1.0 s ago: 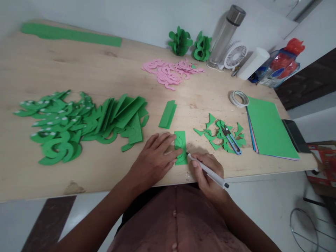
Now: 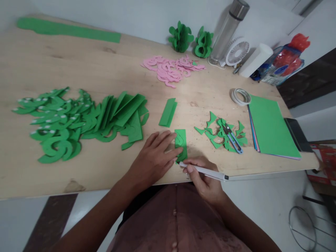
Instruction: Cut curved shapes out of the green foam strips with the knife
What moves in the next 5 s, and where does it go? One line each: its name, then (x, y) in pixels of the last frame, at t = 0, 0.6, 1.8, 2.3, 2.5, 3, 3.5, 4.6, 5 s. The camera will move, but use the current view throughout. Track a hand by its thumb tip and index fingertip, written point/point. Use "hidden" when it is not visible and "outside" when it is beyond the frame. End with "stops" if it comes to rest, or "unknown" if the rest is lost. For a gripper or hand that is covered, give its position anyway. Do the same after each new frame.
right hand: (189, 167)/(183, 165) (189, 167)/(182, 166) (190, 166)/(183, 165) (188, 167)/(182, 165) (189, 167)/(183, 166) (190, 166)/(184, 166) (193, 166)/(187, 165) (189, 166)/(182, 157) (189, 166)/(182, 158)

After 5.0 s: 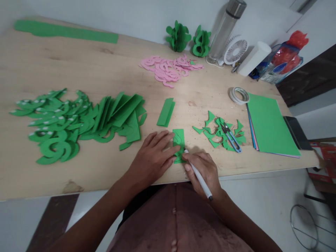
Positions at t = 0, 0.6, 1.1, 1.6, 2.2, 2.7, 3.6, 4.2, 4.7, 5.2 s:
white pen: (198, 175) (207, 172) (203, 174) (204, 174) (206, 173) (208, 172) stops
right hand: (187, 166)/(180, 157) (188, 165)/(185, 165) (186, 166)/(183, 167) (187, 166)/(183, 167) (188, 164)/(185, 166) (190, 163)/(187, 165) stops

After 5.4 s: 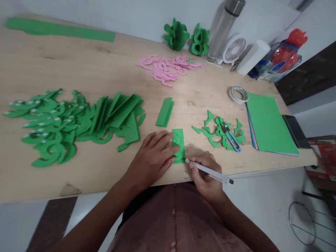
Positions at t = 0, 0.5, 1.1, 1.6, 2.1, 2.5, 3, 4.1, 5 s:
white pen: (209, 171) (209, 170) (209, 168) (208, 166) (207, 164) (208, 173) (198, 176) stops
right hand: (191, 162)/(189, 164) (192, 161)/(189, 163) (193, 159)/(190, 161) (192, 156)/(189, 159) (192, 155)/(188, 157) (193, 160)/(186, 153) (187, 162)/(180, 153) stops

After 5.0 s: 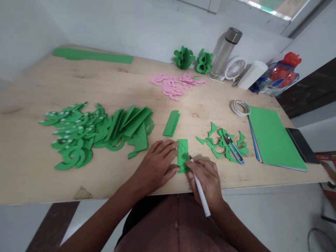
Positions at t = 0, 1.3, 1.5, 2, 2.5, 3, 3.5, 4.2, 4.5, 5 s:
white pen: (200, 187) (198, 156) (197, 156) (196, 158) (196, 157) (195, 158) (201, 160) (196, 159) (197, 160) (198, 161)
right hand: (191, 171)/(185, 164) (185, 151)/(182, 150) (184, 151)/(181, 150) (183, 151)/(180, 150) (183, 151)/(180, 150) (183, 152)/(179, 150) (186, 153)/(183, 150) (184, 153)/(179, 151) stops

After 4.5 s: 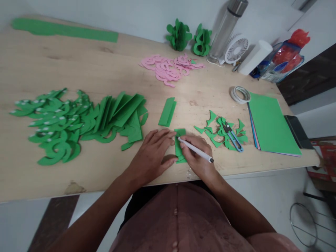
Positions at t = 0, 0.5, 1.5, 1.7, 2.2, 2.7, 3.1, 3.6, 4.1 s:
white pen: (196, 150) (197, 151) (199, 154) (200, 155) (203, 144) (200, 137) (199, 137) (198, 139) (200, 140)
right hand: (182, 143)/(177, 142) (183, 145)/(178, 142) (186, 147)/(180, 146) (186, 147)/(181, 146) (186, 142)/(184, 142) (183, 139)/(183, 140) (182, 139)/(181, 141) stops

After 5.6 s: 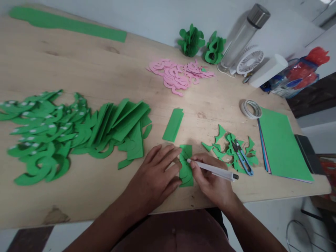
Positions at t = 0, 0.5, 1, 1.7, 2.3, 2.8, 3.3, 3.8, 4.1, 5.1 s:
white pen: (212, 169) (210, 167) (211, 169) (210, 169) (208, 166) (216, 196) (206, 203) (206, 203) (207, 203) (211, 190)
right hand: (192, 163)/(189, 164) (191, 160)/(187, 161) (192, 161)/(189, 163) (191, 163)/(187, 165) (190, 161)/(186, 162) (197, 180)/(190, 171) (194, 182)/(186, 173) (195, 182)/(187, 173) (195, 182)/(187, 173) (191, 179)/(187, 176)

